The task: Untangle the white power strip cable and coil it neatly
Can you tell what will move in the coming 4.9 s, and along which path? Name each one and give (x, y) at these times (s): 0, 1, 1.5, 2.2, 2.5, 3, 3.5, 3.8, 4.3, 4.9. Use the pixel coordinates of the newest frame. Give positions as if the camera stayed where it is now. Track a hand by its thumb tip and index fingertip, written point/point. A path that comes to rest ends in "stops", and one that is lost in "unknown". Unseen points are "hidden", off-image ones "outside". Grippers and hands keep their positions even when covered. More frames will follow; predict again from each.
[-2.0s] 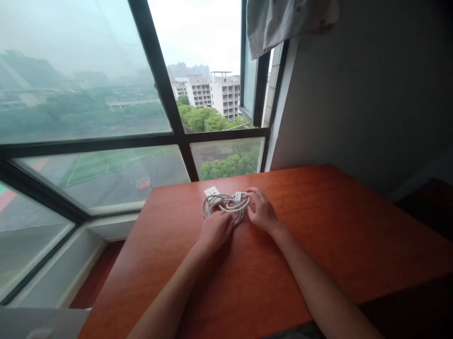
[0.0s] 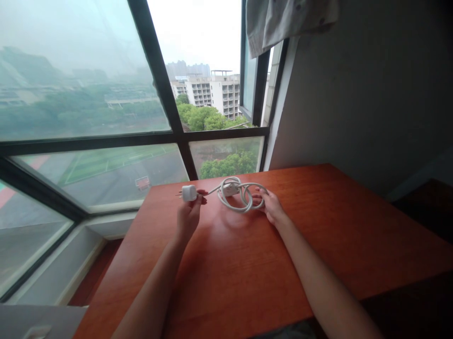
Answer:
white power strip with cable and plug: (234, 194) (232, 195) (233, 196) (233, 199) (233, 201) (234, 202) (237, 200) (234, 203) stops
left hand: (202, 196)/(205, 195) (198, 196)/(200, 195) (209, 199)/(209, 197) (218, 207)/(219, 201) (217, 212)/(220, 201) (217, 215)/(225, 205) (231, 218)/(241, 215) (220, 215)/(227, 210) (223, 215)/(230, 214) (228, 216)/(236, 210)
right hand: (260, 190)/(257, 189) (256, 195)/(254, 188) (250, 195)/(248, 190) (251, 194)/(248, 192) (249, 195)/(250, 194) (250, 195)/(251, 193) (237, 208)/(235, 206) (244, 198)/(242, 197) (246, 196)/(245, 194) (242, 198)/(241, 197)

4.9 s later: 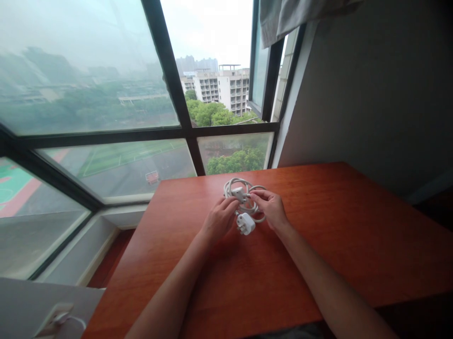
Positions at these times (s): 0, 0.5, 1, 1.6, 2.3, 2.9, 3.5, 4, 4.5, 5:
white power strip with cable and plug: (242, 201) (247, 194) (246, 196) (242, 195) (247, 197) (256, 199) stops
left hand: (236, 212)/(244, 206) (218, 207)/(225, 202) (205, 192)/(211, 195) (205, 192)/(211, 196) (209, 204)/(214, 195) (236, 214)/(238, 212) (228, 209)/(223, 214) (229, 203)/(227, 210) (233, 204)/(235, 208) (231, 200)/(234, 213)
right hand: (250, 195)/(249, 193) (274, 183)/(274, 178) (280, 189)/(281, 184) (246, 205)/(242, 198) (245, 217)/(241, 219) (239, 217)/(237, 214) (251, 199)/(252, 203) (242, 210)/(235, 204) (238, 214)/(231, 203) (236, 218)/(229, 209)

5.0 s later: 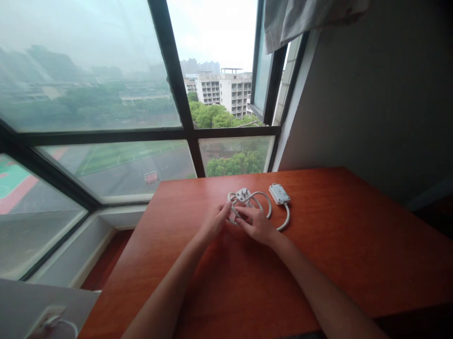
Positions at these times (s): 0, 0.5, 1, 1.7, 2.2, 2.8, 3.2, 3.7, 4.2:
white power strip with cable and plug: (258, 203) (259, 203) (254, 201) (255, 202) (254, 207) (255, 209) (256, 208) (248, 206) (250, 208)
left hand: (232, 203)/(234, 216) (234, 207)/(234, 209) (229, 202)/(228, 204) (218, 208)/(216, 214) (210, 208)/(208, 215) (232, 216)/(232, 211) (235, 214)/(235, 218) (214, 193)/(217, 192) (219, 200)/(224, 197)
right hand: (237, 221)/(229, 212) (237, 210)/(234, 214) (255, 195)/(250, 200) (297, 180)/(298, 185) unknown

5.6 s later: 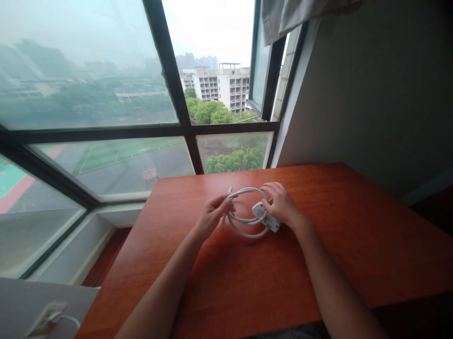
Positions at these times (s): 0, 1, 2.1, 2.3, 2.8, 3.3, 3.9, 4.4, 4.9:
white power strip with cable and plug: (252, 213) (255, 209) (255, 211) (255, 211) (255, 214) (259, 210) (261, 205) (249, 207) (244, 209)
left hand: (232, 201)/(237, 201) (236, 200)/(240, 194) (235, 200)/(238, 193) (234, 200)/(238, 193) (234, 200)/(238, 195) (232, 199)/(235, 191) (229, 197)/(232, 191) (199, 186)/(201, 185) (198, 188)/(201, 189)
right hand: (264, 199)/(260, 190) (266, 191)/(263, 184) (263, 198)/(260, 190) (261, 197)/(258, 185) (258, 195)/(261, 179) (265, 191)/(260, 187) (303, 175)/(297, 175) (325, 175)/(320, 179) (293, 179)/(291, 185)

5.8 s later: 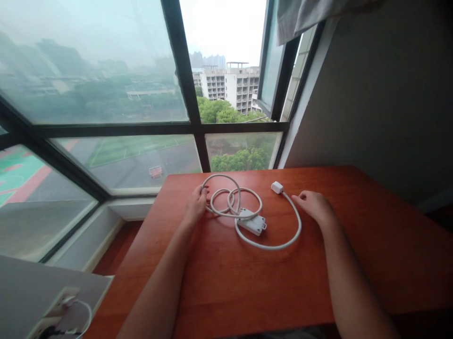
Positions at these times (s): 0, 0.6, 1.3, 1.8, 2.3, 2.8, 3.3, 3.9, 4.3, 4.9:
white power strip with cable and plug: (249, 213) (249, 215) (252, 218) (252, 217) (252, 216) (256, 211) stops
left hand: (207, 189)/(209, 188) (212, 188)/(215, 188) (229, 190)/(232, 189) (237, 193)/(240, 191) (241, 195)/(245, 191) (234, 190)/(237, 185) (250, 205)/(245, 188) (243, 201)/(241, 187) (239, 195)/(232, 180) (241, 197)/(240, 184)
right hand: (292, 197)/(297, 203) (257, 209)/(256, 209) (253, 220)/(254, 214) (244, 226)/(244, 214) (242, 219)/(249, 213) (252, 198)/(247, 197) (253, 196)/(252, 188) (272, 188)/(271, 178) (276, 186)/(272, 183) (272, 188)/(271, 185)

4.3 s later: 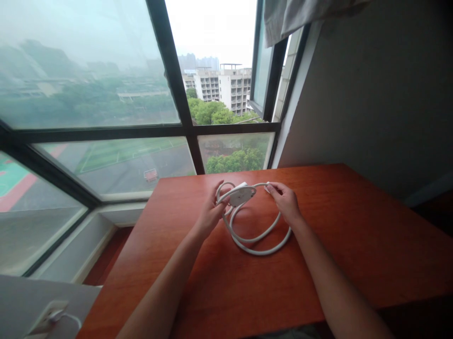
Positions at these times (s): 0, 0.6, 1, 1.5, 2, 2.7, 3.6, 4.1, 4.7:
white power strip with cable and plug: (250, 210) (250, 211) (251, 210) (255, 208) (258, 200) (252, 205) (255, 197) (265, 203) (260, 215)
left hand: (232, 197)/(225, 182) (234, 199)/(233, 185) (235, 201)/(232, 183) (240, 212)/(250, 208) (198, 185)/(198, 184) (201, 196)/(200, 193) (197, 194)/(198, 190) (232, 204)/(236, 195) (220, 191)/(222, 183)
right hand: (268, 186)/(266, 184) (265, 188)/(264, 185) (268, 186)/(266, 183) (282, 180)/(280, 180) (316, 174)/(312, 175) (300, 181)/(295, 182) (317, 160)/(315, 160) (321, 176)/(324, 169) (297, 228)/(294, 205)

